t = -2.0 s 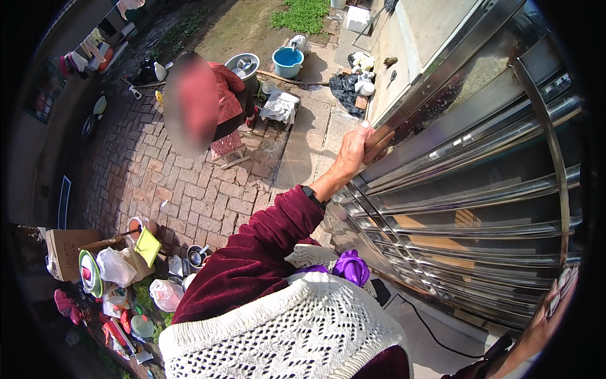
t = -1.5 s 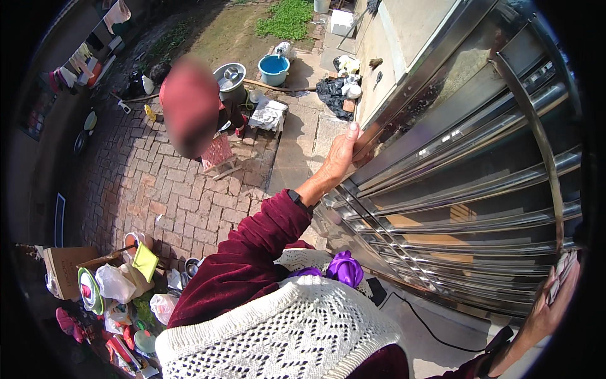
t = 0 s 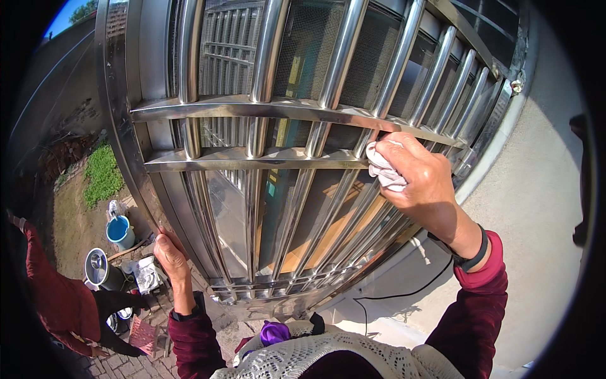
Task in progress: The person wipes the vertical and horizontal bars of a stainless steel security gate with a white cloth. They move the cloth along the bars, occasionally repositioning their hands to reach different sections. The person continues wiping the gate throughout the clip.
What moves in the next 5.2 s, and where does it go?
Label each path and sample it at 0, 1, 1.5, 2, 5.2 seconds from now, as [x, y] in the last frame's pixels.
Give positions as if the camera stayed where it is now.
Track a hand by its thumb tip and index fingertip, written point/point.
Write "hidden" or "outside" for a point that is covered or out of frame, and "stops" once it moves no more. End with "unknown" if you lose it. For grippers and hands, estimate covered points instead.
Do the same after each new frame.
white cloth: [384, 167] [386, 181] [446, 180] [433, 177] hidden
stainless steel security gate: [303, 171] [297, 172] [304, 170] [305, 170] [282, 196]
left hand: [154, 235]/[175, 245] [147, 234]/[168, 244] [142, 232]/[161, 239] [139, 236]/[153, 224] [170, 227]/[188, 225]
right hand: [386, 175]/[380, 147] [389, 188]/[383, 165] [440, 183]/[450, 166] [433, 183]/[437, 159] unknown

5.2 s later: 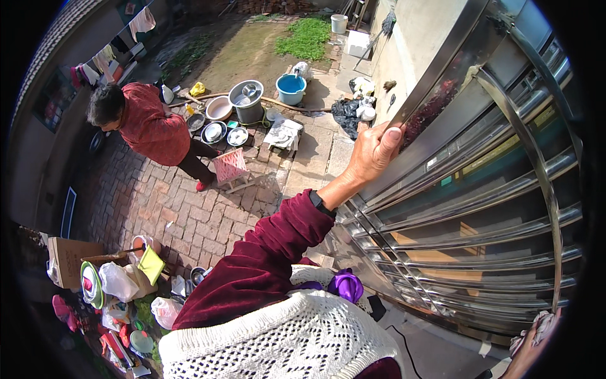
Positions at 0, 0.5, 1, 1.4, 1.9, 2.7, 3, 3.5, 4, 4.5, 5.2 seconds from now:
white cloth: hidden hidden [530, 330] [530, 329] [544, 327] [500, 285] [476, 293] [469, 303] [466, 300] [460, 170] [467, 122]
stainless steel security gate: [478, 204] [479, 203] [481, 208] [481, 207] [495, 200] [496, 192] [522, 215] [522, 215] [522, 215] [522, 215] [510, 197]
left hand: [398, 128]/[400, 140] [401, 130]/[401, 144] [401, 127]/[402, 141] [396, 127]/[393, 143] [359, 111]/[364, 134] [359, 102]/[367, 113] [433, 248]/[440, 188] [429, 319]/[487, 293] [449, 303]/[486, 285] [459, 201]/[474, 131] [457, 144]/[489, 81]

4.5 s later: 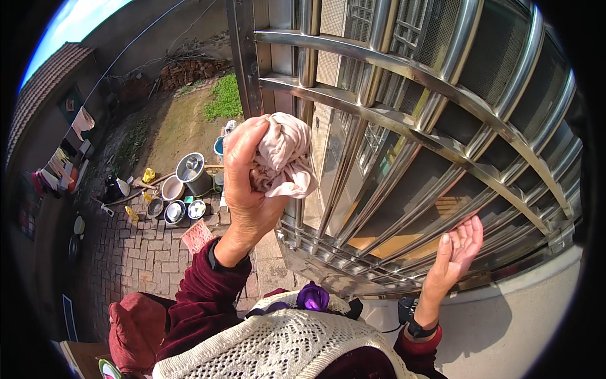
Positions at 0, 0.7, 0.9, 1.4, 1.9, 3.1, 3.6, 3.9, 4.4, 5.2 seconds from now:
white cloth: [282, 154] [270, 119] [253, 95] [276, 88] [279, 91] [294, 111] [334, 121] [356, 222] [415, 266] [425, 277]
stainless steel security gate: [421, 152] [404, 146] [408, 150] [406, 152] [405, 156] [409, 155] [415, 158] [417, 162] [419, 169] [394, 176]
left hand: [313, 177]/[265, 123] [287, 137]/[253, 85] [276, 115]/[228, 63] [267, 98]/[289, 60] [261, 107]/[284, 70] [285, 130]/[306, 90] [322, 143]/[347, 104] [353, 249]/[379, 205] [388, 299]/[428, 266] [243, 141]/[247, 142]
right hand: [449, 236]/[476, 218] [451, 219]/[455, 208] [452, 220]/[451, 210] [449, 222]/[449, 214] [445, 225]/[448, 216] [443, 219]/[445, 210] [441, 219]/[444, 209] [430, 239]/[449, 222] [402, 285]/[399, 239] [420, 281]/[426, 257]

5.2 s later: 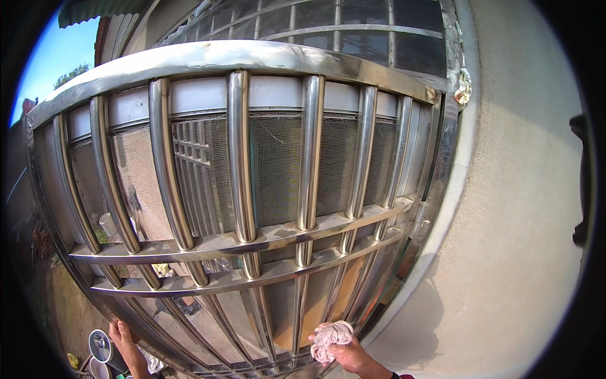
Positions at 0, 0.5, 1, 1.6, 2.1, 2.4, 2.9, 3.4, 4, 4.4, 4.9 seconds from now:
white cloth: [331, 340] [340, 336] [387, 298] [404, 232] [404, 226] [399, 229] [399, 230] [418, 223] [398, 232] [412, 224] [393, 241]
stainless steel security gate: [251, 284] [246, 292] [272, 274] [268, 269] [275, 267] [276, 268] [276, 269] [274, 268] [275, 266] [278, 264] [279, 263]
right hand: [329, 346]/[320, 327] [338, 341]/[332, 322] [374, 307]/[392, 274] [400, 243]/[414, 216] [406, 233]/[407, 212] [412, 236]/[403, 219] [412, 238]/[403, 220] [420, 232]/[418, 212] [411, 234]/[401, 218] [413, 232]/[409, 212] [398, 247]/[396, 227]

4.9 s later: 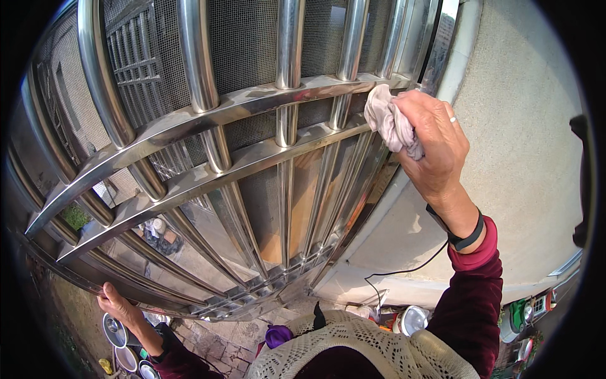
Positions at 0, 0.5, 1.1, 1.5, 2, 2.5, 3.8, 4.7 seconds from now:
white cloth: [390, 120] [375, 127] [374, 172] [346, 192] [391, 176] [428, 135] [372, 97] [395, 101]
stainless steel security gate: [254, 166] [230, 172] [229, 194] [219, 192] [228, 187] [226, 182] [233, 168] [240, 157]
right hand: [394, 130]/[395, 102] [386, 133]/[364, 102] [380, 166]/[367, 146] [342, 187]/[336, 163] [386, 179]/[393, 147] [427, 134]/[437, 106] [374, 100]/[374, 73] [388, 104]/[398, 82]

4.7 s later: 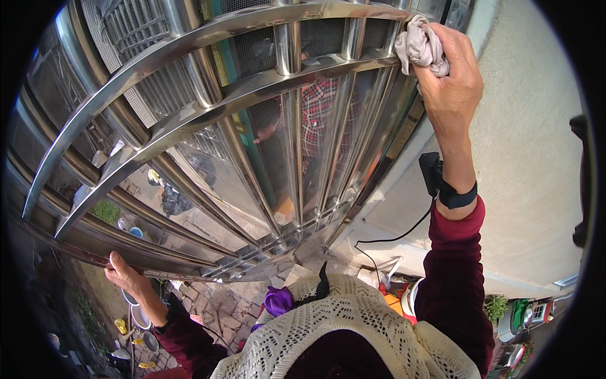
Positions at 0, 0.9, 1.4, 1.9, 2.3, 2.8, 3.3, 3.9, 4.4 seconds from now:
white cloth: [420, 47] [419, 59] [425, 60] [441, 65] [385, 68] [391, 65] [338, 78] [340, 79] [355, 82]
stainless steel security gate: [251, 109] [249, 117] [235, 128] [245, 124] [253, 119] [240, 120] [235, 121] stops
left hand: [110, 250]/[120, 250] [110, 256]/[120, 258] [110, 255]/[120, 259] [111, 255]/[119, 256] [114, 252]/[122, 253] [116, 245]/[123, 252] [118, 246]/[126, 256] [122, 244]/[131, 255] [123, 241]/[130, 256]
right hand: [412, 51]/[423, 27] [409, 61]/[409, 40] [414, 62]/[412, 36] [427, 63]/[440, 39] [398, 77]/[381, 39] [388, 72]/[371, 44] [358, 89]/[328, 51] [372, 77]/[339, 54] [383, 78]/[362, 60]

